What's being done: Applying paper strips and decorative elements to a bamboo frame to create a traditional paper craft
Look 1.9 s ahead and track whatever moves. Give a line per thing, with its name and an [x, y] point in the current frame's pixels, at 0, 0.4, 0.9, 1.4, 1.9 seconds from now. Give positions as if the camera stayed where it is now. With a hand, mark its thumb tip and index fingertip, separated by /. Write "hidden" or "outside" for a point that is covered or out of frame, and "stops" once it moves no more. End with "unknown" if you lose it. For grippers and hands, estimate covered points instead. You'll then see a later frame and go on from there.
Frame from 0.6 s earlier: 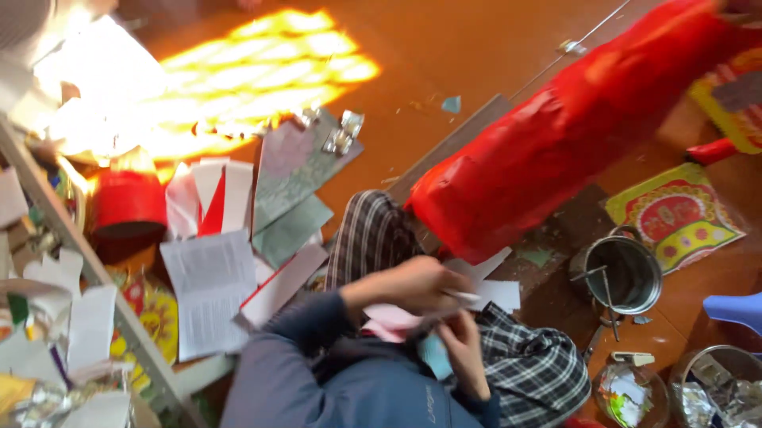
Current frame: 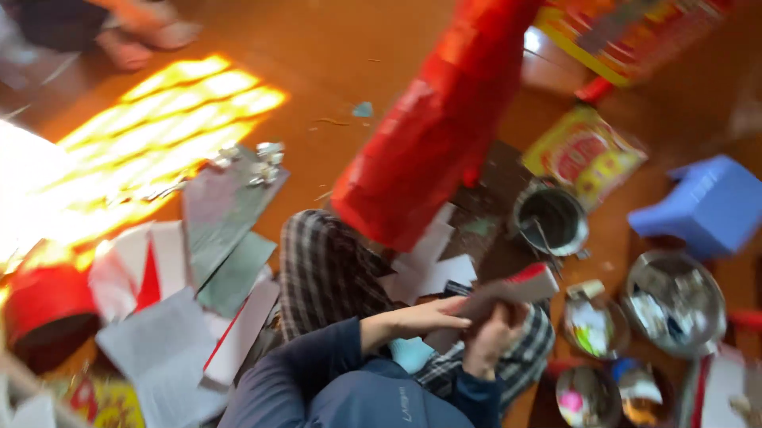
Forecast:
red and white paper strip: [494, 302] [451, 267] [451, 273] [447, 287] [439, 317]
left hand: [464, 323]/[481, 306] [471, 300]/[459, 302] [453, 269]/[446, 275] [455, 300]/[449, 299] [423, 279]/[441, 303]
right hand: [491, 308]/[505, 294] [486, 313]/[514, 299] [456, 304]/[475, 288] [475, 303]/[461, 291] [419, 326]/[422, 302]

